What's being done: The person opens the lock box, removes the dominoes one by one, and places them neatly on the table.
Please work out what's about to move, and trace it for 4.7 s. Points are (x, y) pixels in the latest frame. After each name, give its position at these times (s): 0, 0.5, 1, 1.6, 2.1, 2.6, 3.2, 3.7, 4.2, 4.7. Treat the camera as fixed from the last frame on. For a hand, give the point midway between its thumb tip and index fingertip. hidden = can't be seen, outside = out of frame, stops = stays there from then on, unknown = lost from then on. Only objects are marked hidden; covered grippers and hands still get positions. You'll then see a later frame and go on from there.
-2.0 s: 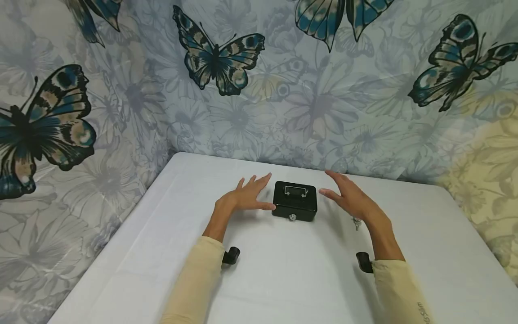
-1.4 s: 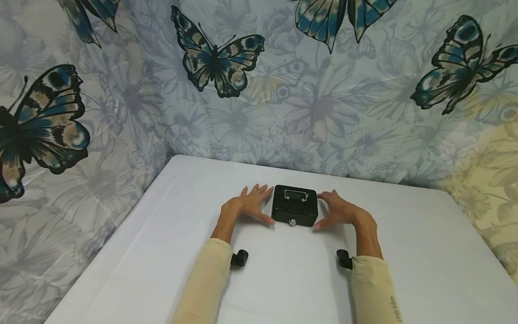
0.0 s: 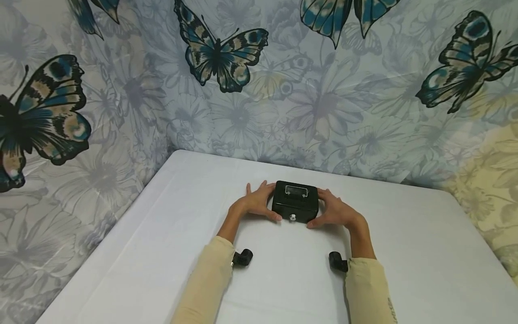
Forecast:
right hand: (316, 208) (318, 206) (318, 205) (323, 208) (371, 216) (372, 224) (371, 226) (370, 224) (365, 226) (364, 228)

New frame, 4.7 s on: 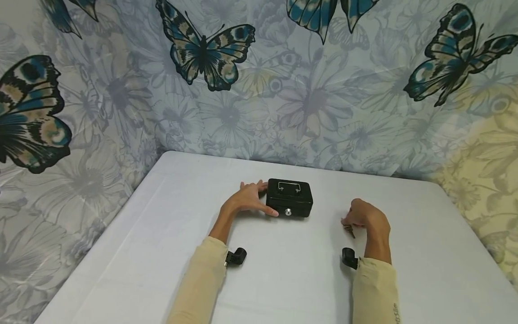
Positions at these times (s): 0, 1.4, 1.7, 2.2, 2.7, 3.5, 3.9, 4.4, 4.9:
small silver keys on a ring: (350, 229) (326, 205) (312, 210) (304, 212) (296, 217) (293, 219) (290, 218) stops
right hand: (357, 222) (325, 208) (318, 211) (314, 213) (308, 218) (304, 218) (301, 216) (301, 211) (299, 211)

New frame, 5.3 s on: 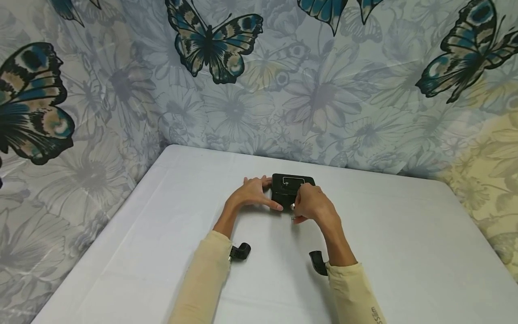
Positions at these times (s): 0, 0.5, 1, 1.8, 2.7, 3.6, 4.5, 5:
left hand: (285, 193) (285, 193) (284, 193) (283, 194) (282, 194) (281, 195) (280, 196) (267, 189)
right hand: (304, 213) (302, 208) (303, 212) (298, 219) (298, 220) (296, 222) (303, 224) (352, 201)

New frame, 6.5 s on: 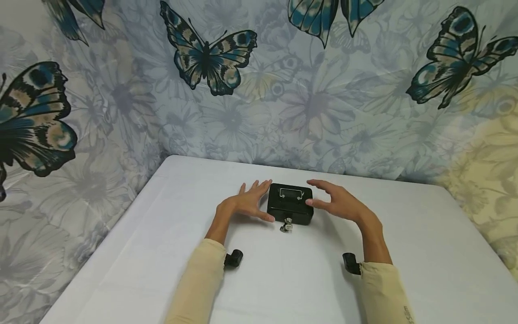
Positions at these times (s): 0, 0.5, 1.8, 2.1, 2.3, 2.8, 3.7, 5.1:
right hand: (315, 191) (310, 205) (312, 189) (315, 183) (317, 179) (318, 176) (320, 174) (321, 179)

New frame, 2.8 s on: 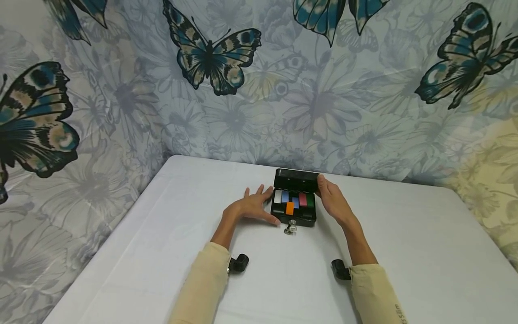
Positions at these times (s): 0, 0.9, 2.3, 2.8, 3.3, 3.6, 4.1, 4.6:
right hand: (323, 177) (325, 175) (325, 181) (315, 189) (310, 194) (308, 197) (304, 199) (304, 200)

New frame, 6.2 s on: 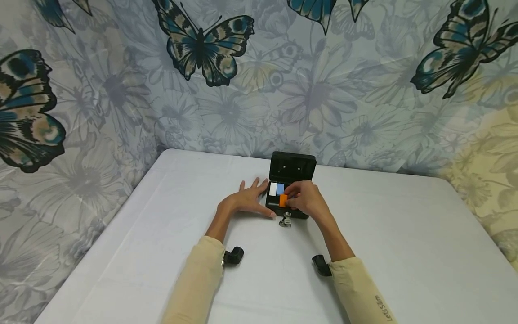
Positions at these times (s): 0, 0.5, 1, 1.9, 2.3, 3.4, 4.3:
orange domino: (283, 201) (283, 201) (285, 198) (313, 188) (317, 189) (335, 200) (336, 208)
right hand: (292, 199) (293, 198) (295, 194) (324, 184) (328, 185) (344, 197) (347, 206)

